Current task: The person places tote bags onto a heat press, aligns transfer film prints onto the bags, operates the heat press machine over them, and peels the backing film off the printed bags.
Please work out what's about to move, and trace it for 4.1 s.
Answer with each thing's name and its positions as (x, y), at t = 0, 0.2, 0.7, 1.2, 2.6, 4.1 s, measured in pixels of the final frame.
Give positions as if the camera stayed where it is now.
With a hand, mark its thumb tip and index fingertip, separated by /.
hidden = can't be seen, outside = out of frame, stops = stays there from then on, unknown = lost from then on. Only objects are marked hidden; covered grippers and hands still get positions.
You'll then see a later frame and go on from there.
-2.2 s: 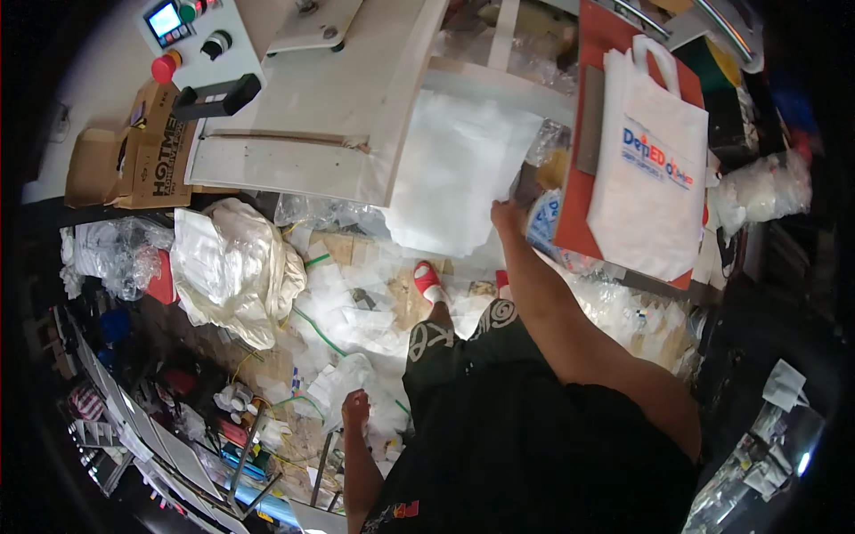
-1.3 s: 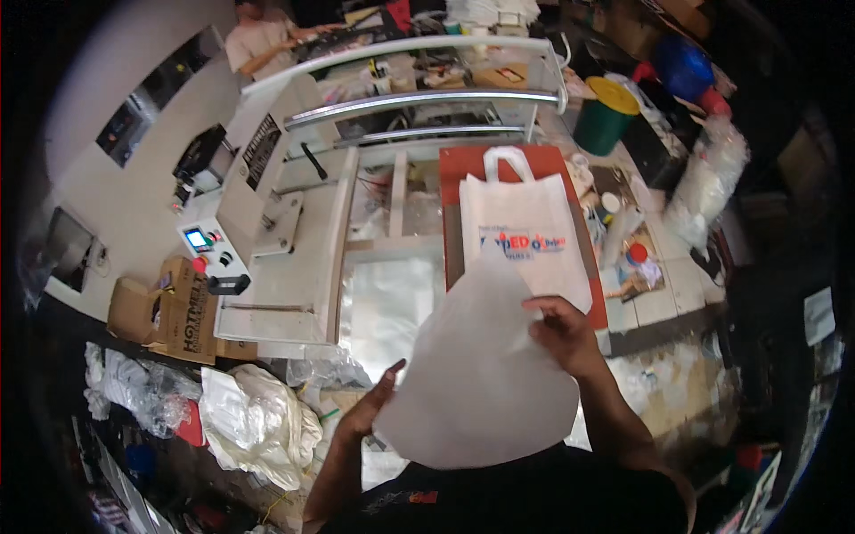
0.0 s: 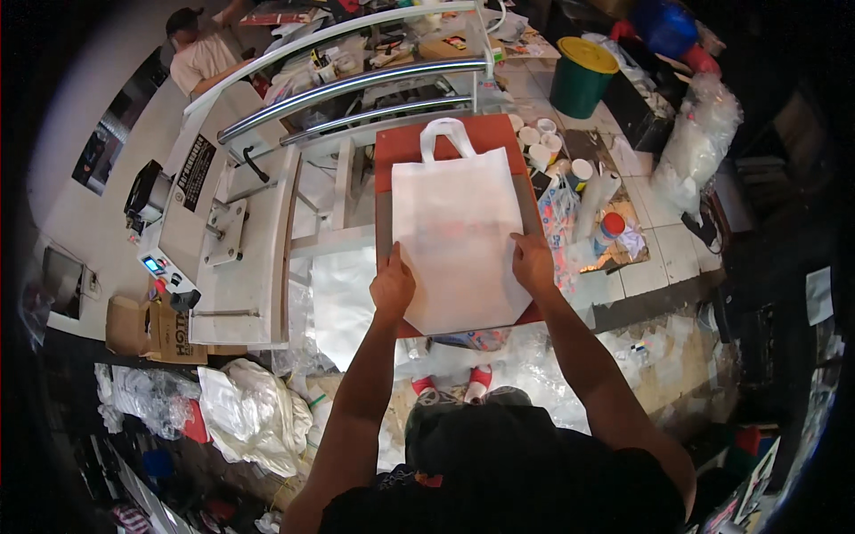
printed logo transfer film: hidden hidden hidden hidden (443, 350) (453, 227)
left hand: (402, 264)/(397, 245) (403, 265)/(398, 246) (363, 332)/(352, 317) (388, 486)/(381, 478) (356, 372)/(353, 366) (415, 264)/(400, 240)
right hand: (519, 246)/(515, 236) (521, 247)/(517, 235) (582, 299)/(585, 301) (480, 336)/(484, 325) (483, 300)/(479, 289) (504, 253)/(517, 224)

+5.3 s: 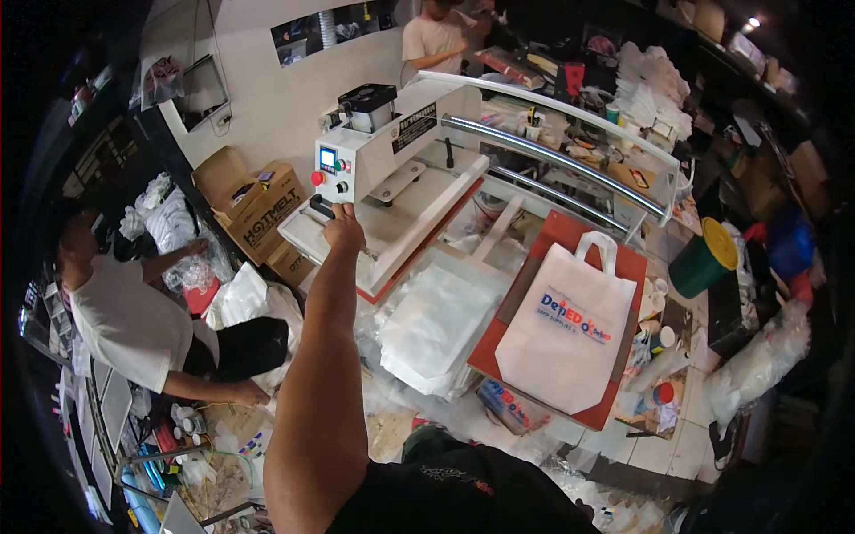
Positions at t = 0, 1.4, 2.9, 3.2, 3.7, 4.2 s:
heat press head with control panel: (381, 187) (446, 242) (587, 293) (594, 314) stops
clear backing film: hidden (350, 212) (350, 212) (350, 212) (367, 211) (342, 353)
left hand: (357, 240)/(344, 209) (386, 336)/(383, 306) (317, 411)/(316, 414) (315, 375)/(316, 378) (287, 415)/(284, 417) (299, 417)/(299, 420)
right hand: (582, 495)/(578, 508) (446, 310)/(454, 283) (562, 334)/(572, 330) (455, 266)/(464, 260) (414, 223)/(418, 220) (379, 375)/(381, 371)

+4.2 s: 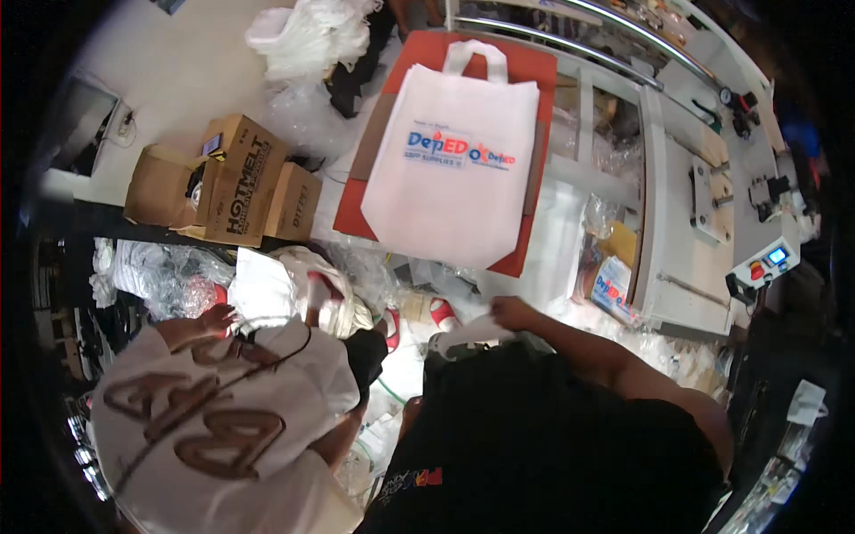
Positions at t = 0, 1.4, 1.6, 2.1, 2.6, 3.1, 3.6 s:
white tote bag: (548, 240) (535, 248) (540, 246) (523, 327) (488, 322) (449, 165) (450, 162)
left hand: (419, 400)/(417, 400) (364, 378)/(363, 380) (377, 373)/(374, 372) (439, 334)/(452, 334) (403, 270)/(409, 240) (377, 157)/(380, 143) (383, 170)/(386, 149)
right hand: (506, 329)/(505, 323) (558, 281)/(566, 287) (558, 274)/(564, 280) (561, 361)/(560, 349) (603, 322)/(606, 309) (517, 184)/(513, 170) (508, 203)/(511, 187)

